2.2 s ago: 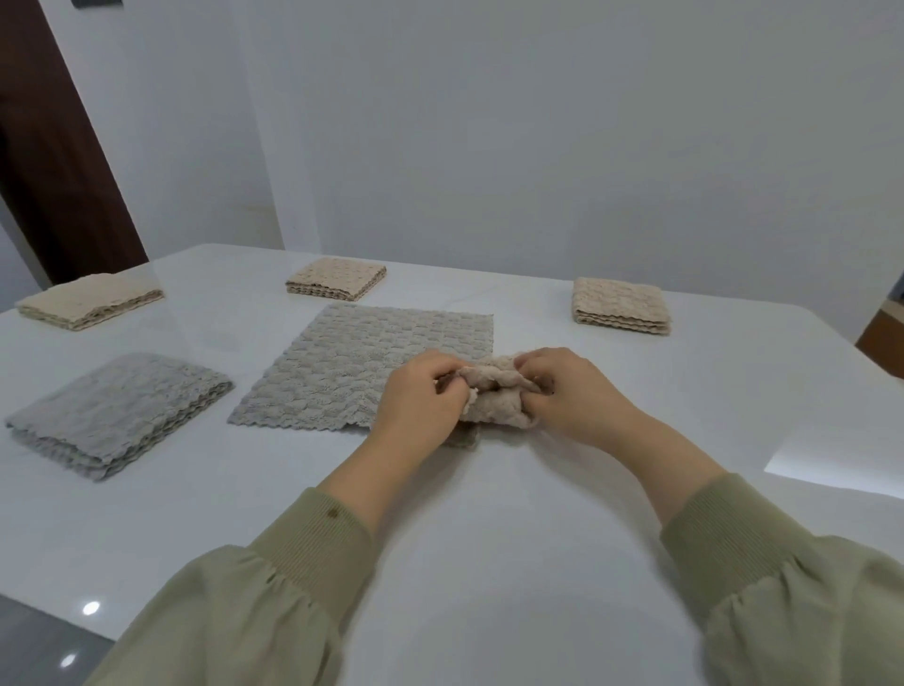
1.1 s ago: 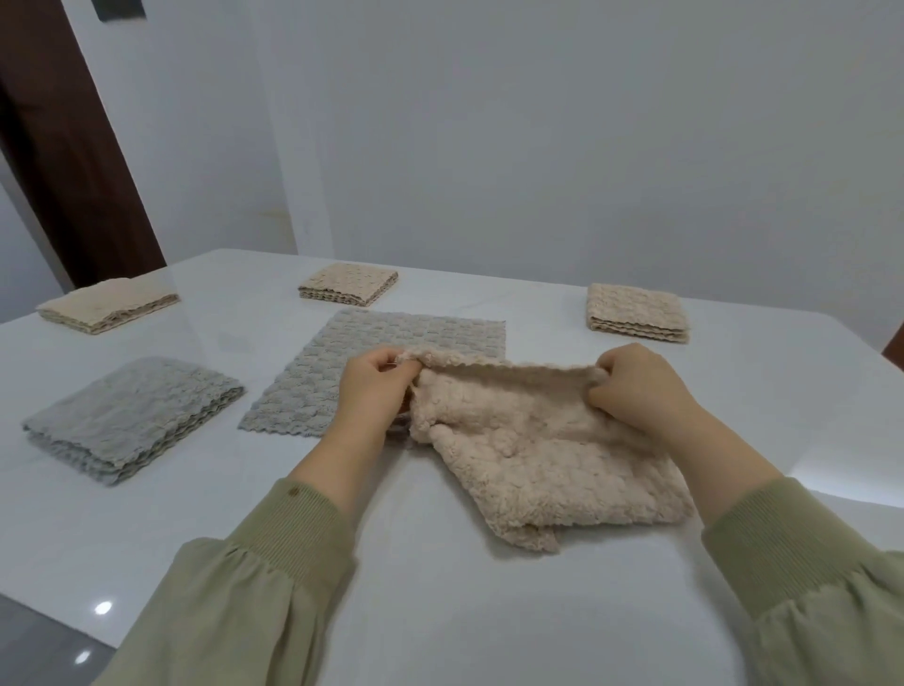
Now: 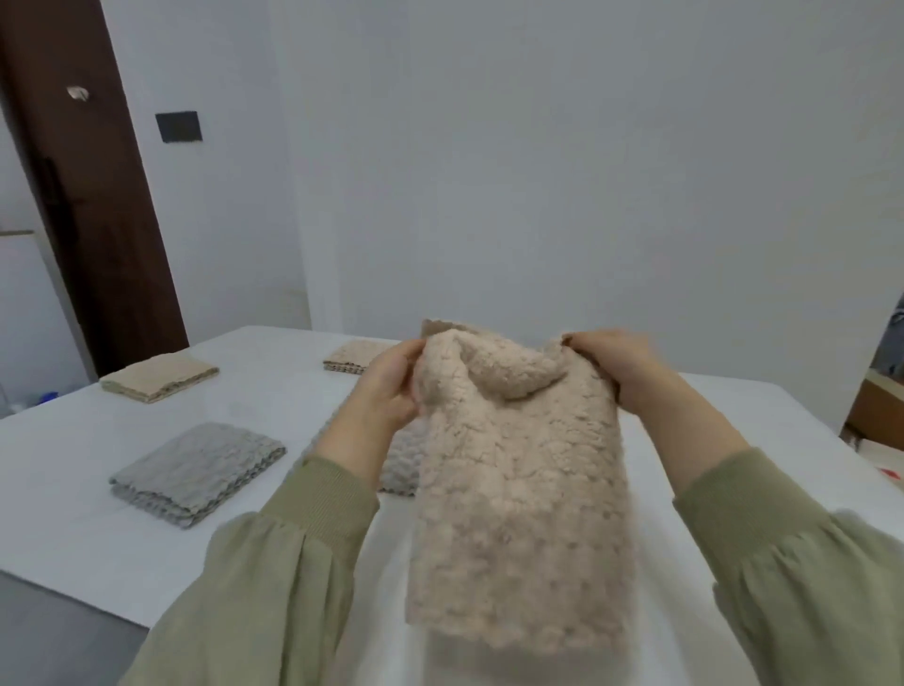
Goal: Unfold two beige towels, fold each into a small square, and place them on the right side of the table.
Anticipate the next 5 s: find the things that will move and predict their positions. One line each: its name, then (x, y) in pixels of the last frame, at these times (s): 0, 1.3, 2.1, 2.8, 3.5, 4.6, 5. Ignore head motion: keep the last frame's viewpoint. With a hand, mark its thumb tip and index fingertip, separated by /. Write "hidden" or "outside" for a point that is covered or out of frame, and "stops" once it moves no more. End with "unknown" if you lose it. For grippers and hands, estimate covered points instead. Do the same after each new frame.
beige textured towel: (520, 481) (500, 488) (502, 483) (496, 415) (511, 446) (504, 439) (504, 435)
left hand: (438, 343)/(454, 345) (416, 406)/(407, 419) (414, 396)/(419, 391) (411, 333)/(420, 332) (426, 449)/(435, 439) (496, 483)/(483, 453) (462, 457)/(467, 445)
right hand: (561, 343)/(562, 360) (565, 409)/(570, 426) (578, 422)/(576, 419) (571, 348)/(559, 342) (611, 433)/(604, 420) (526, 472)/(521, 471) (508, 466)/(516, 454)

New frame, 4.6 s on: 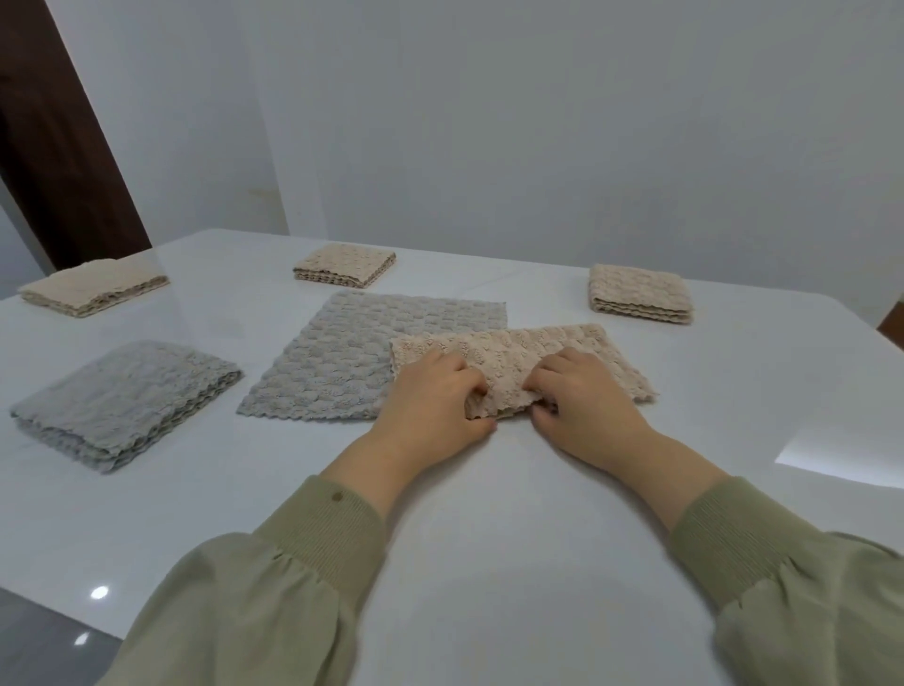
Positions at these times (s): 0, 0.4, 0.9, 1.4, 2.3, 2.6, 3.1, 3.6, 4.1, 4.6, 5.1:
beige textured towel: (514, 361) (514, 357) (510, 352) (500, 347) (494, 354) (496, 355) (494, 353) (496, 352) stops
left hand: (502, 415)/(487, 378) (460, 383)/(467, 369) (417, 335)/(424, 329) (395, 311)/(395, 317) (401, 349)/(394, 373) (408, 355)/(395, 379) (404, 341)/(394, 329) (385, 355)/(396, 343) (392, 367)/(399, 358) (429, 331)/(423, 319) (457, 364)/(446, 331)
right hand: (540, 402)/(533, 399) (519, 395)/(528, 379) (607, 370)/(605, 366) (603, 295)/(605, 316) (614, 348)/(623, 386) (601, 360)/(608, 368) (589, 351)/(595, 346) (606, 352)/(612, 331) (611, 364)/(612, 349) (593, 341)/(595, 322) (573, 370)/(593, 343)

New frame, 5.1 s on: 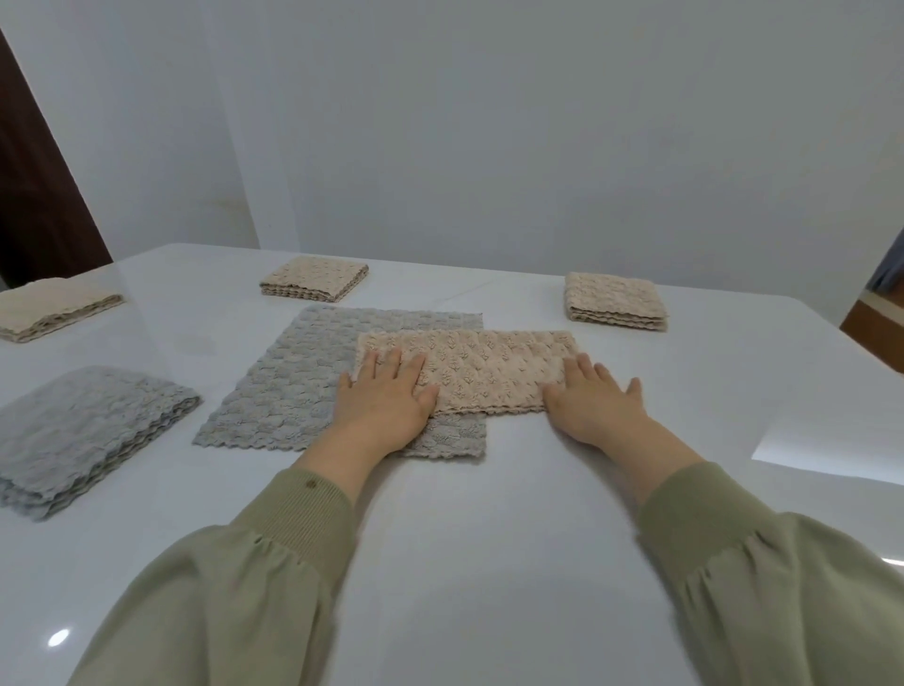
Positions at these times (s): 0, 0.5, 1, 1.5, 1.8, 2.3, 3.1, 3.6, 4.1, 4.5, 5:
beige textured towel: (477, 369) (464, 370) (487, 375) (481, 373) (483, 375) (492, 360) (464, 333) (455, 312) (504, 375) (504, 438) (503, 439)
left hand: (432, 380)/(421, 346) (434, 377)/(408, 359) (471, 352)/(455, 328) (438, 354)/(412, 325) (468, 352)/(443, 320) (477, 364)/(439, 298) (441, 277)/(418, 302) (427, 247)/(425, 261) (456, 277)/(450, 277) (467, 359)/(460, 327) (458, 355)/(444, 322)
right hand: (551, 382)/(570, 354) (485, 346)/(489, 329) (508, 352)/(519, 329) (546, 329)/(554, 344) (544, 341)/(565, 333) (533, 308)/(524, 282) (530, 347)/(545, 342) (502, 291)/(496, 274) (542, 254)/(537, 262) (506, 345)/(511, 316) (524, 353)/(542, 364)

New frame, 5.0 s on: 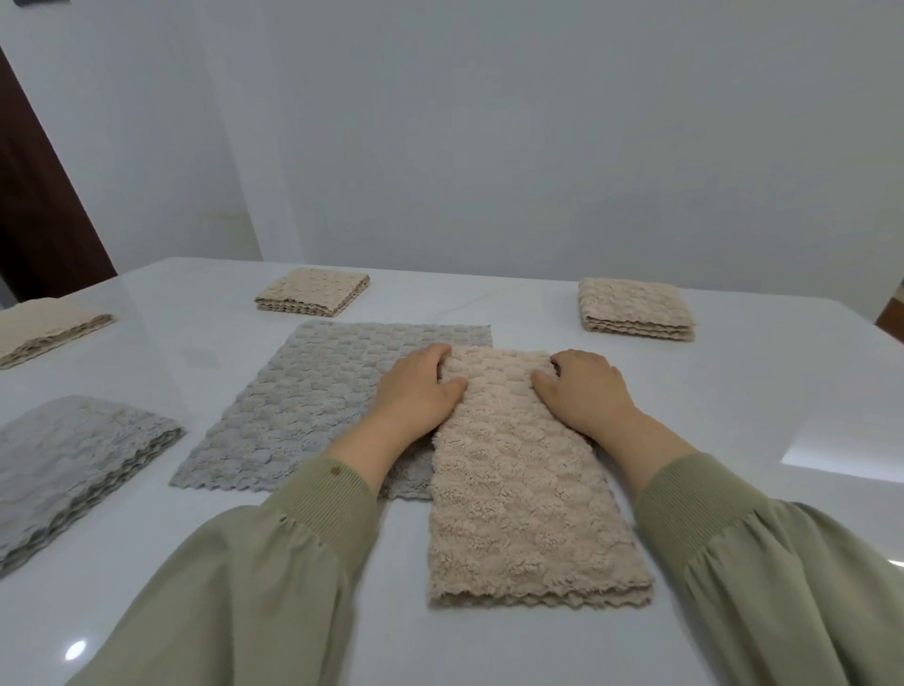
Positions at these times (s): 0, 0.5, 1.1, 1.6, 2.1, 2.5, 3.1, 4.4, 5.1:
beige textured towel: (517, 467) (520, 467) (513, 451) (513, 454) (513, 451) (516, 447) (517, 440) (494, 394) (490, 398)
left hand: (465, 374)/(449, 338) (472, 350)/(434, 332) (451, 374)/(442, 319) (450, 379)/(446, 320) (478, 331)/(461, 306) (467, 313)/(463, 313) (493, 327)/(461, 334) (449, 392)/(444, 376) (459, 410)/(431, 367)
right hand: (538, 370)/(559, 382) (537, 372)/(554, 383) (531, 353)/(559, 321) (546, 323)/(546, 327) (546, 332)/(556, 324) (549, 314)/(549, 282) (540, 310)/(545, 315) (550, 386)/(548, 388) (566, 417)/(555, 415)

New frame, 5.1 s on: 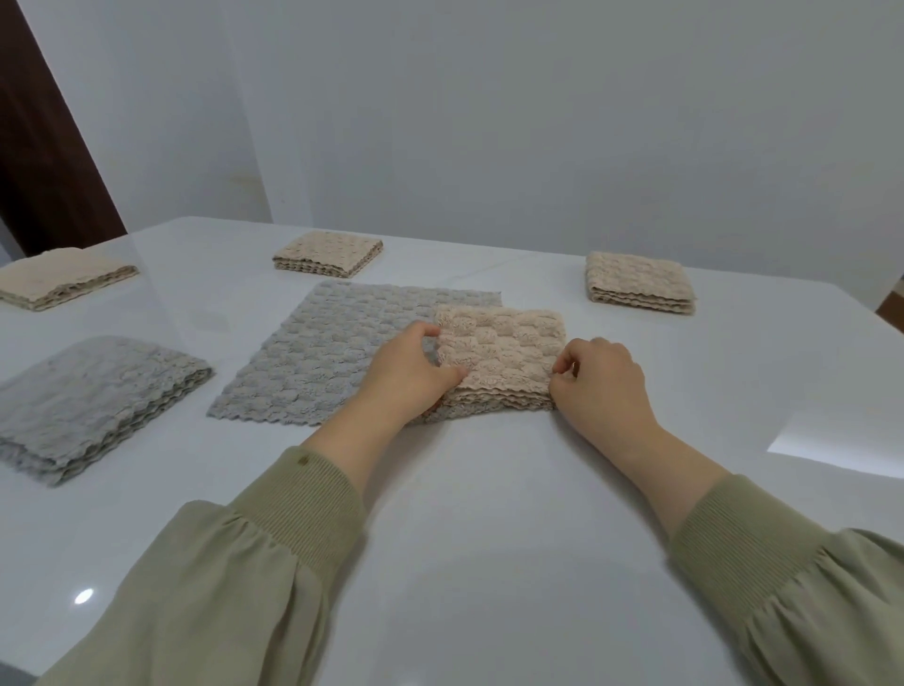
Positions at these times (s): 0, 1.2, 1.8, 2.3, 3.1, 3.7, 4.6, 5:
beige textured towel: (499, 354) (488, 339) (507, 327) (498, 361) (494, 369) (548, 347) (681, 343) (779, 359)
left hand: (470, 362)/(444, 323) (471, 338)/(451, 319) (468, 308)/(468, 304) (470, 294)/(467, 297) (448, 289)/(450, 316) (529, 337)/(476, 289) (653, 349)/(654, 317) (758, 366)/(755, 333)
right hand: (568, 374)/(557, 372) (517, 391)/(498, 343) (546, 292)/(532, 294) (530, 321)/(519, 316) (533, 307)/(497, 332) (586, 337)/(599, 325) (730, 333)/(734, 297) (851, 353)/(842, 312)

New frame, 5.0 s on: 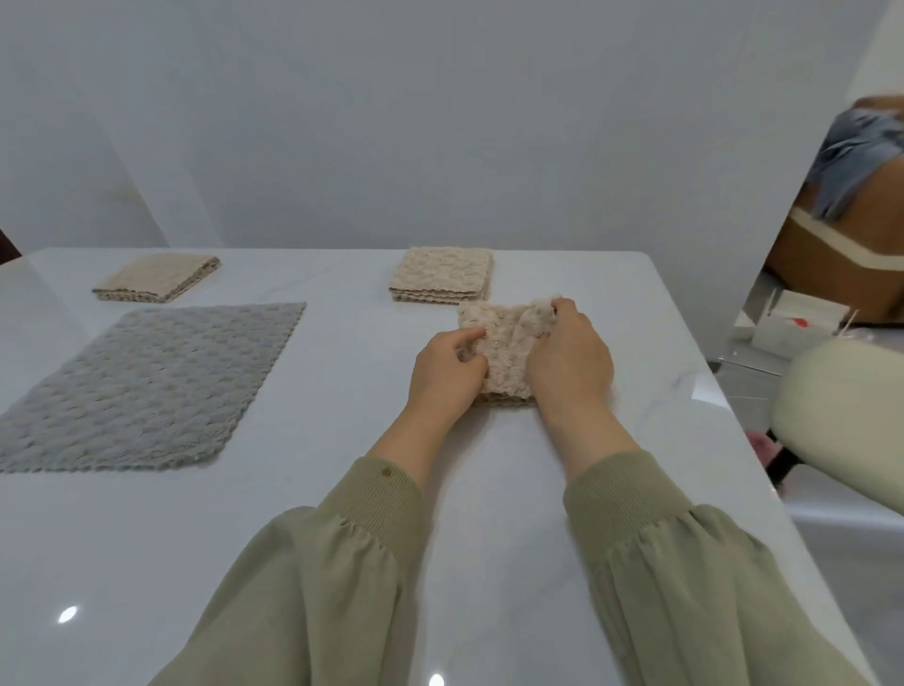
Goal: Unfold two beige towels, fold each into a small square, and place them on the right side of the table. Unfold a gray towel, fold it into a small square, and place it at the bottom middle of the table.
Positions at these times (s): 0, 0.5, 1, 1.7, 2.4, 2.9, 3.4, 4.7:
beige textured towel: (511, 348) (545, 359) (616, 366) (601, 357) stops
gray textured towel: (155, 376) (155, 376) (155, 376) (155, 376) (190, 362) (284, 398) (306, 447) (323, 448)
left hand: (478, 360)/(487, 326) (486, 355)/(481, 319) (452, 377)/(457, 363) (385, 382)/(392, 362) (132, 402)/(158, 392) (148, 397)/(167, 382) (135, 385)/(157, 386) (122, 353)/(135, 367)
right hand: (559, 339)/(561, 298) (575, 316)/(599, 255) (520, 358)/(531, 331) (445, 356)/(462, 335) (162, 457)/(193, 427) (308, 330)/(277, 368) (301, 375)/(323, 406) (363, 339)/(357, 352)

